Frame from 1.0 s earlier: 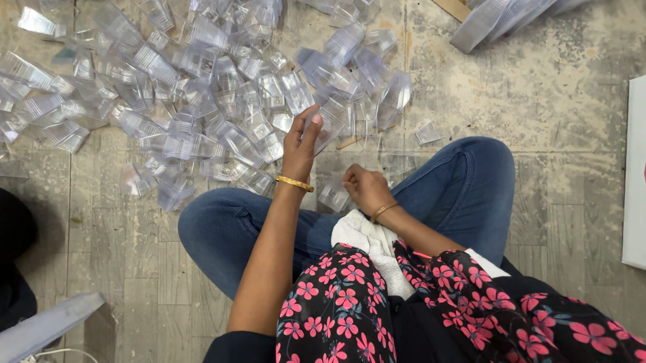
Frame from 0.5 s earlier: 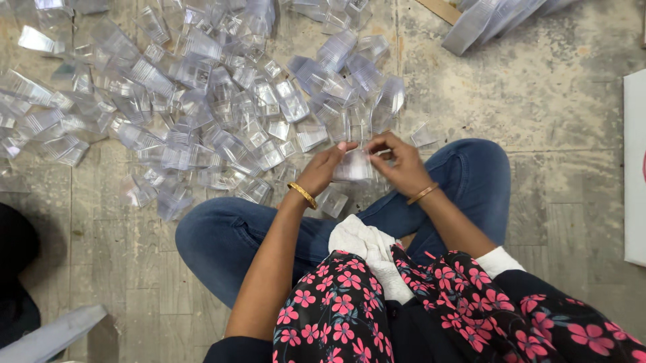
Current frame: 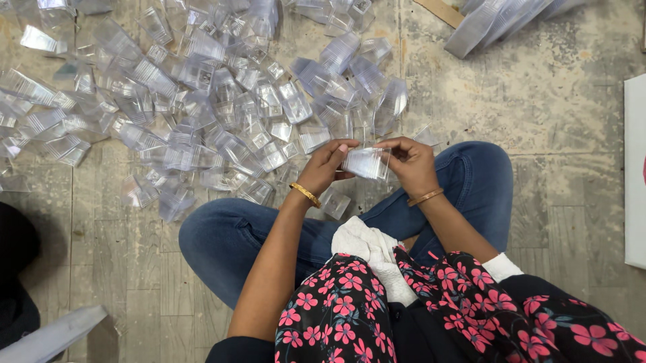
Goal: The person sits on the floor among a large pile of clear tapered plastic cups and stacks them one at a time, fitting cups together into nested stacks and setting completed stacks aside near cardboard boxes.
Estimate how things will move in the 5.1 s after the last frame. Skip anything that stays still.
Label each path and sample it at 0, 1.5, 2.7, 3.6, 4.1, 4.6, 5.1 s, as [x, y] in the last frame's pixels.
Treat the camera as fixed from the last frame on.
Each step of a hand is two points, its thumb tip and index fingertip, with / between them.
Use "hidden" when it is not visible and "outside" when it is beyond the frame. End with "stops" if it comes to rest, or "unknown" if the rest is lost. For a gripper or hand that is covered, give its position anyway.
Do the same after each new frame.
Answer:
stack of clear plastic cups: [365, 163] [371, 159] [371, 155] [334, 167] [346, 171] [336, 165] [334, 149]
clear tapered plastic cup: [386, 118] [386, 118] [386, 118] [385, 120] [361, 155] [358, 127] hidden
left hand: [344, 146]/[357, 145] [335, 138]/[344, 132] [340, 141]/[363, 143] [336, 144]/[334, 131] [352, 156]/[348, 135] [336, 142]/[330, 132] [326, 138]/[323, 127]
right hand: [380, 154]/[378, 146] [379, 151]/[379, 146] [374, 160]/[370, 147] [392, 122]/[395, 110] [373, 148]/[367, 147] [374, 137]/[369, 131] [396, 112]/[398, 92]

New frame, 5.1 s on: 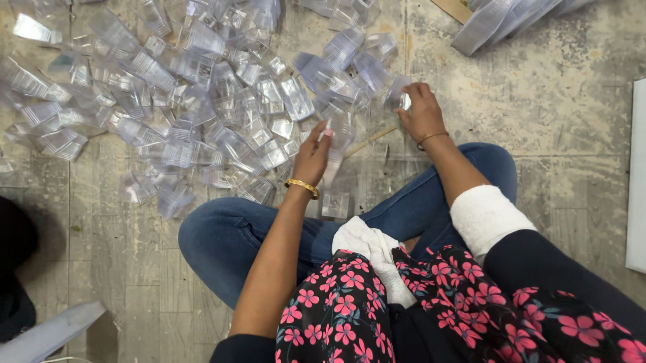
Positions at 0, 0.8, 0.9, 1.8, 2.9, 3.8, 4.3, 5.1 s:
stack of clear plastic cups: [336, 146] [334, 135] [335, 137] [345, 152] [350, 164] [334, 180] [354, 182] [347, 178]
clear ribbed plastic cup: [399, 96] [405, 122] [406, 124] [410, 117] [403, 131] [372, 177] hidden hidden
small clear plastic cup: [430, 138] [430, 138] [430, 138] [430, 138] [430, 138] [430, 138] [406, 113] [373, 80]
left hand: [328, 135]/[325, 123] [324, 126]/[319, 114] [326, 128]/[322, 115] [337, 139]/[338, 128] [345, 144]/[352, 135] [332, 144]/[330, 142] [360, 154]/[358, 150] [345, 150]/[342, 149]
right hand: [400, 109]/[402, 89] [420, 112]/[420, 111] [422, 111]/[422, 110] [414, 113]/[412, 105] [407, 121]/[406, 113] [376, 170]/[374, 165] [424, 136]/[428, 129] [388, 91]/[385, 84]

